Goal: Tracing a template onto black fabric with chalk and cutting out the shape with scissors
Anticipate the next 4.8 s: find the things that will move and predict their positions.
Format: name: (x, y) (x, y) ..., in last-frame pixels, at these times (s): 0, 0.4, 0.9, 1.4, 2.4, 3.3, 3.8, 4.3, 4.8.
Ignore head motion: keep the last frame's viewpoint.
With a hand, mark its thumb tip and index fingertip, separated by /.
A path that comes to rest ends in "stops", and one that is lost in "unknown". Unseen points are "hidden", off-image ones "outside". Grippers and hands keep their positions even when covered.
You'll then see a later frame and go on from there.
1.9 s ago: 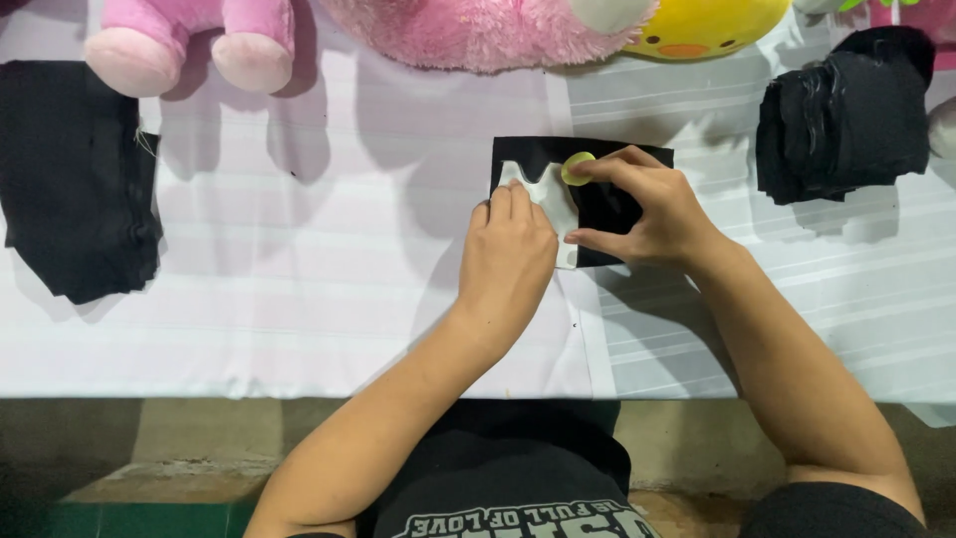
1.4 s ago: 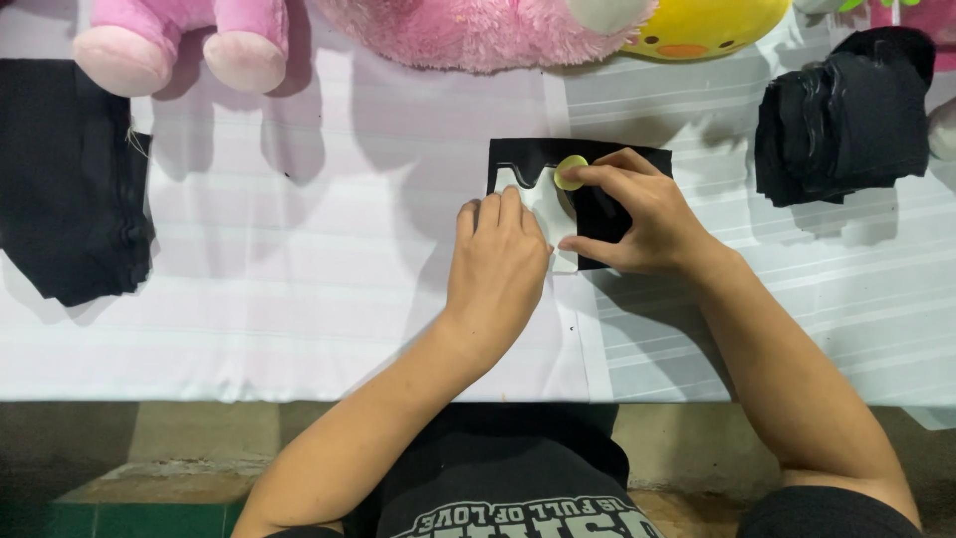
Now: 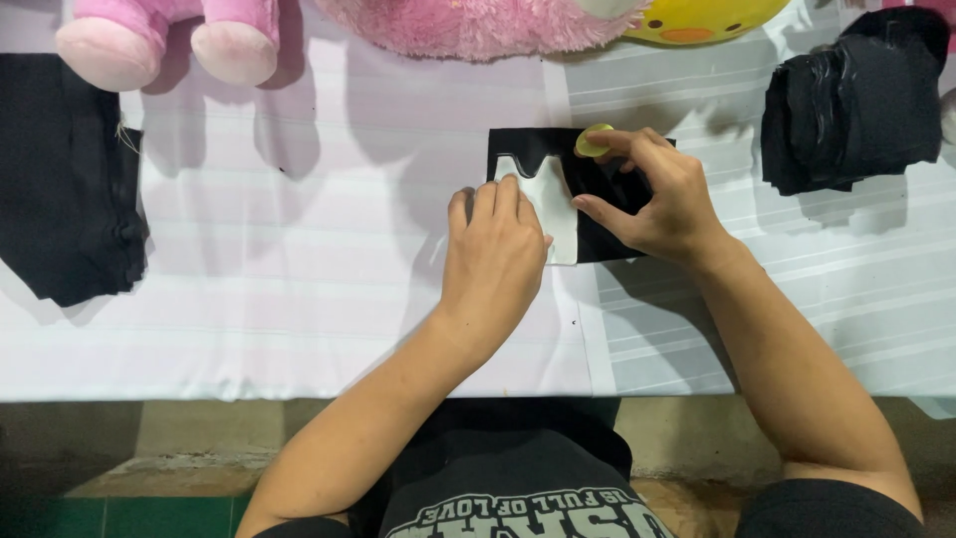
round yellow-green tailor's chalk: (593, 140) (571, 159) stops
left hand: (538, 243)/(515, 201) (539, 242)/(516, 200) (538, 242)/(515, 200) (538, 242)/(516, 197) (535, 234)/(553, 205) (538, 235)/(554, 203) (539, 236)/(554, 203) (538, 239)/(552, 203) (536, 241)/(544, 201)
right hand: (578, 198)/(591, 147) (561, 234)/(565, 159) (560, 234)/(560, 160) (562, 235)/(561, 161) (573, 223)/(565, 162) stops

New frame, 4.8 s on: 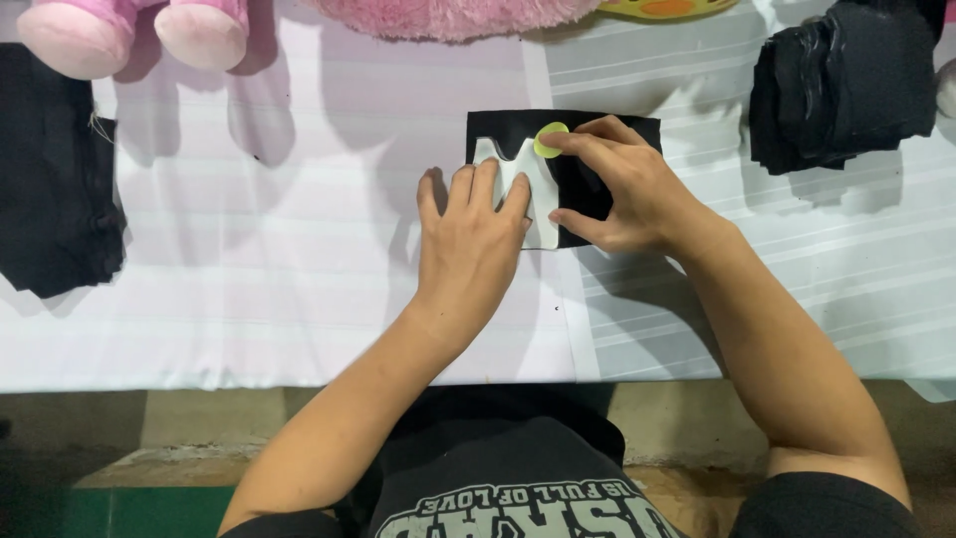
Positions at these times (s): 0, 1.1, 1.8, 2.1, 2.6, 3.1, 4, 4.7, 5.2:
round yellow-green tailor's chalk: (551, 139) (551, 138) (542, 142) (512, 144) (505, 133) (504, 113) (465, 128) (487, 111) (475, 132)
white tank-top-shaped template: (526, 179) (519, 179) (516, 184) (514, 189) (514, 185) (512, 180) (504, 177) (523, 172) (520, 178)
right hand: (556, 213)/(541, 142) (554, 215)/(545, 144) (546, 147)/(559, 126) (519, 141)/(518, 130) (509, 134)/(510, 123) (506, 120)/(514, 105) (473, 125)/(472, 124) (501, 113)/(493, 111) (483, 120)/(480, 120)

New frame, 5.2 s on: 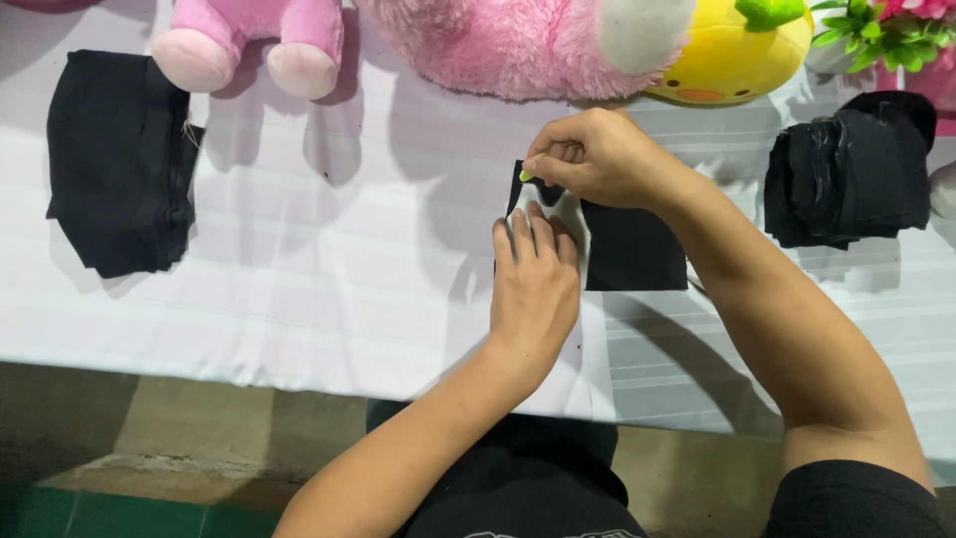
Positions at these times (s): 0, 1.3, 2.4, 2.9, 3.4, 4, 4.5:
round yellow-green tailor's chalk: (526, 175) (493, 205) (512, 167) (542, 175) (577, 185) (715, 179) (715, 179)
white tank-top-shaped template: (562, 220) hidden (556, 223) (515, 240) (530, 245) (434, 239) (434, 239)
left hand: (561, 251)/(556, 232) (550, 276)/(549, 268) (563, 266)/(548, 213) (551, 288)/(550, 269) (519, 286)/(512, 233) (592, 420)/(557, 403) (597, 447)/(573, 431)
right hand: (535, 166)/(531, 166) (499, 214)/(530, 205) (514, 178)/(517, 176) (498, 215)/(519, 215) (591, 177)/(592, 176) (598, 304)/(557, 294) (540, 430)/(595, 413)

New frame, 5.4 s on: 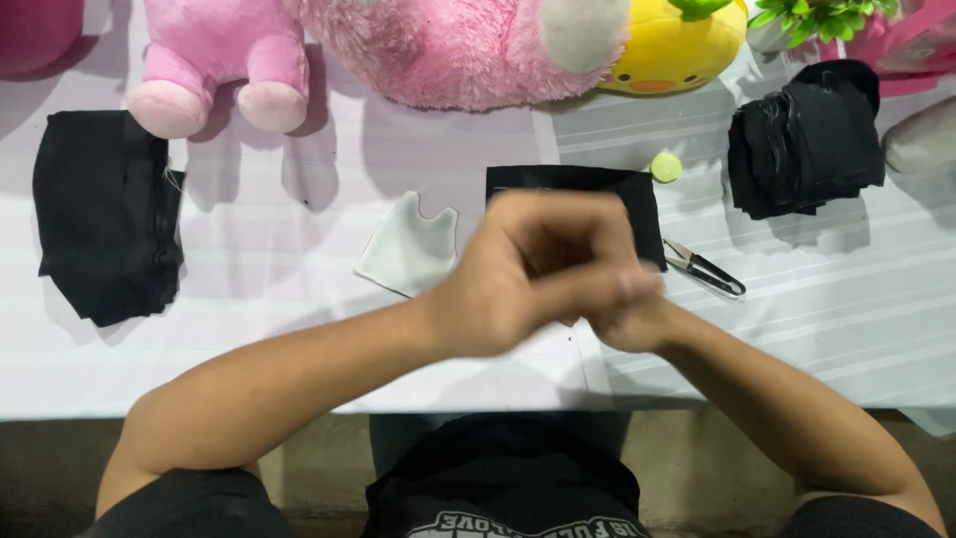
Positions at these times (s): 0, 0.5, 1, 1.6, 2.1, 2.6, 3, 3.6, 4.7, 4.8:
black-handled thread snips: (705, 271) (705, 271) (705, 271) (705, 271) (705, 271) (706, 280) (638, 309) (568, 333) hidden hidden
left hand: (640, 294)/(608, 304) (533, 84)/(487, 136) (675, 337)/(645, 337) (431, 74)/(431, 99) (504, 268)/(504, 255) (496, 239)/(494, 229) (613, 270)/(646, 235) (630, 272)/(640, 254) (673, 376)/(677, 334) (675, 367)/(682, 329)
right hand: (536, 301)/(582, 317) (537, 298)/(564, 290) (521, 299)/(540, 292) (664, 311)/(687, 299) (785, 289)/(802, 245) (700, 294)/(715, 290) (614, 313)/(603, 300) (554, 335)/(558, 356) (556, 329)/(548, 332) (556, 327)/(547, 329)

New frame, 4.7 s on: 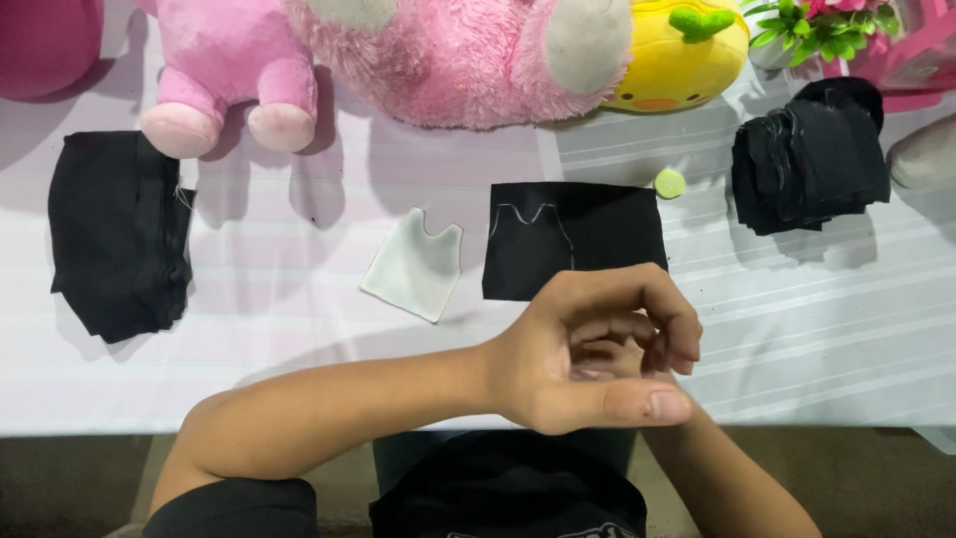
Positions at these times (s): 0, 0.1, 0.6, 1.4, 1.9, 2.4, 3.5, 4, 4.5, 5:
rectangular black fabric piece: (575, 236) (575, 236) (575, 236) (575, 236) (575, 236) (576, 244) (526, 239) (567, 219) stops
black-handled thread snips: hidden hidden hidden (603, 334) (733, 335) (659, 255) hidden hidden hidden (905, 213)
left hand: (677, 405)/(680, 359) (679, 396)/(685, 355) (686, 334)/(654, 334) (641, 285)/(592, 287) (522, 285)/(484, 277) (511, 243)/(520, 216) (505, 222)/(509, 188) (596, 410)/(627, 342) (645, 354)/(647, 315) (641, 239)/(636, 165)
right hand: (560, 346)/(551, 349) (560, 344)/(551, 346) (576, 301)/(568, 300) (560, 349)/(541, 338) (699, 305)/(673, 301) (652, 264)/(646, 239) (546, 213)/(538, 217) (888, 294)/(877, 257) outside (778, 205)/(828, 146)

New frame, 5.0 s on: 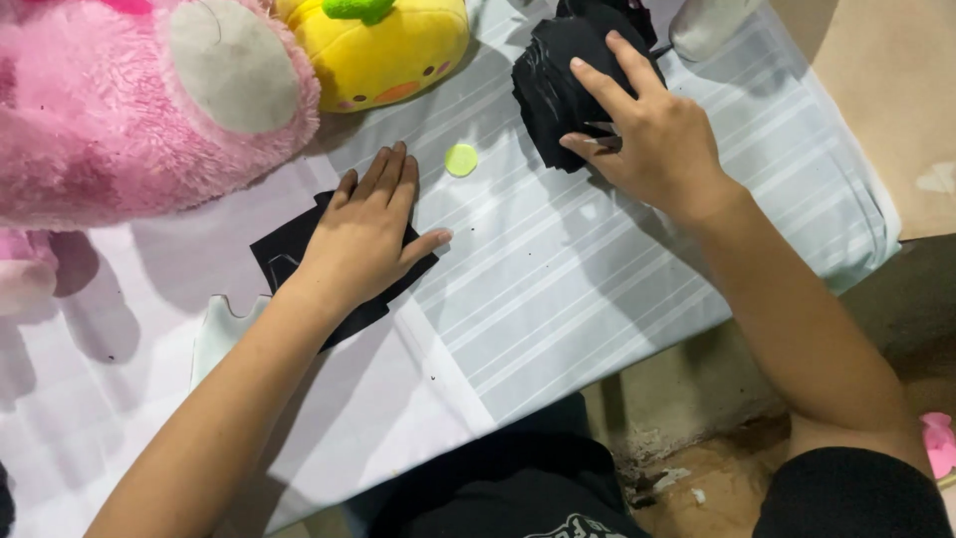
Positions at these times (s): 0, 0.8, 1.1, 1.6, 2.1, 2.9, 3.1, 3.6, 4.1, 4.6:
rectangular black fabric piece: (290, 251) (290, 251) (315, 261) (298, 256) (281, 271) (268, 264) (270, 264) (244, 249) (254, 257) (274, 256)
black-handled thread snips: (605, 142) (469, 201) (416, 225) (430, 193) (363, 248) (367, 240) (370, 234) (377, 212) (354, 232) (380, 217)
left hand: (448, 234)/(413, 160) (253, 264)/(226, 235) (269, 265)/(261, 253) (260, 239)/(242, 207) (241, 236)/(264, 216) (228, 234)/(247, 199) (274, 258)/(253, 206) (237, 241)/(256, 218) (283, 262)/(296, 256) (302, 287)/(316, 265)
right hand: (566, 143)/(578, 68) (516, 140)/(510, 123) (412, 238)/(400, 205) (415, 199)/(415, 192) (350, 276)/(340, 229) (341, 245)/(312, 205) (355, 229)/(323, 216) (335, 200)/(322, 184) (324, 235)/(292, 195) (367, 204)/(337, 198)

